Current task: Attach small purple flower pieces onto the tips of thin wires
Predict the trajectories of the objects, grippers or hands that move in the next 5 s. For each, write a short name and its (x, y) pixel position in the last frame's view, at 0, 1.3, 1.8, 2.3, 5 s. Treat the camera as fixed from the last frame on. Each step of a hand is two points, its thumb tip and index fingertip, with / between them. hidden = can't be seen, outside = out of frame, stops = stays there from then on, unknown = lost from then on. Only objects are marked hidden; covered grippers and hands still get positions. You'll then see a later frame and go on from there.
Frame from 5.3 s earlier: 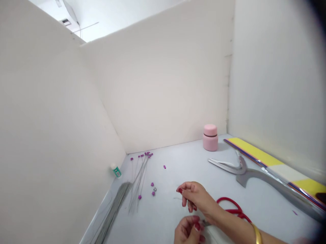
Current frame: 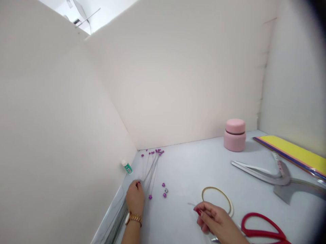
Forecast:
red-handled scissors: (252, 232) outside (320, 233) (313, 233) (313, 233)
left hand: (142, 182)/(140, 180) (182, 221)/(187, 217) (179, 209)/(182, 204) (171, 206)/(172, 208) (133, 218)/(135, 214)
right hand: (196, 210)/(195, 214) outside outside/(279, 234) outside unknown

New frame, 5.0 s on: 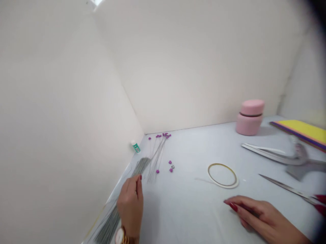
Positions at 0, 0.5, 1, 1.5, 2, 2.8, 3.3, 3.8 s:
thin white tape roll: (223, 176) (223, 176) (223, 176) (223, 176) (220, 181) (220, 186) stops
small purple flower piece: (157, 171) (157, 171) (160, 171) (162, 170) (197, 197) (203, 202) stops
thin gray wire: (144, 171) (253, 224) (230, 223) stops
left hand: (143, 183)/(144, 180) (194, 214)/(201, 220) (168, 178)/(172, 177) (165, 171)/(167, 170) (197, 192)/(199, 195) (202, 197)/(204, 197) stops

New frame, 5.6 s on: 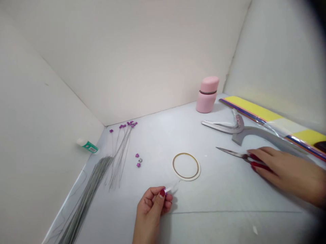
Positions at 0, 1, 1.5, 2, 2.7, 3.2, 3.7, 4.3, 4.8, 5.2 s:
red-handled scissors: (250, 159) hidden hidden (204, 207) (203, 209) (209, 203) (211, 194) (212, 200) (212, 205) (219, 203)
thin white tape roll: (186, 166) (186, 166) (186, 166) (186, 166) (186, 166) (186, 166) (186, 166) (186, 165) (172, 167) (166, 164)
left hand: (165, 189)/(165, 190) (166, 191)/(163, 190) (166, 191)/(164, 190) (167, 192)/(164, 191) (166, 191)/(164, 191) (162, 190)/(160, 189) (166, 184)/(165, 185) (185, 182)/(196, 188) (184, 166)/(191, 167) (175, 157)/(181, 157)

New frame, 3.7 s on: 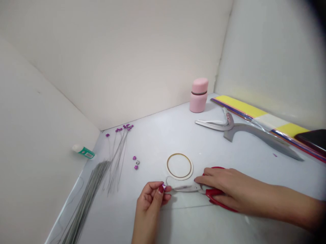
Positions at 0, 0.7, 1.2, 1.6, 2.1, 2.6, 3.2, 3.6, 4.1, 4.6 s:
red-handled scissors: (206, 190) (206, 196) (207, 201) (213, 198) (234, 155) stops
thin white tape roll: (180, 166) (181, 164) (169, 167) (162, 165) stops
small purple flower piece: (164, 186) hidden hidden hidden (177, 171) (193, 204) (190, 202) (189, 199) stops
left hand: (162, 184)/(162, 185) (181, 181)/(191, 186) (179, 165)/(187, 166) (171, 157)/(176, 157) (177, 169)/(177, 168) (193, 201)/(191, 204) (190, 197)/(188, 200) (190, 199)/(190, 201) (189, 197)/(190, 203) (190, 197)/(190, 199)
right hand: (216, 194)/(201, 192) (216, 200)/(203, 198) (218, 204)/(208, 203) (225, 201)/(208, 194) (225, 163)/(217, 162) (189, 199)/(196, 206) (191, 199)/(195, 207) (191, 198)/(196, 207) (191, 203)/(196, 207) (189, 198)/(195, 207)

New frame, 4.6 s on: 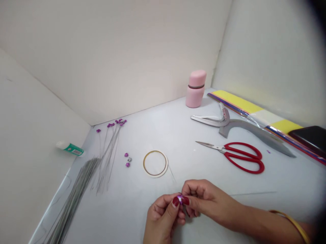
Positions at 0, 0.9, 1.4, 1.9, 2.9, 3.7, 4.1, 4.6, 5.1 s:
small purple flower piece: (180, 199) (182, 203) (181, 203) (183, 204) (183, 205) (181, 201) stops
left hand: (182, 198)/(183, 198) (180, 209)/(188, 205) unknown
right hand: (181, 199)/(187, 206) (183, 199)/(184, 208) (186, 202)/(179, 208) (183, 199)/(183, 206) (183, 202)/(187, 210) (182, 195)/(186, 206) (182, 196)/(184, 207) stops

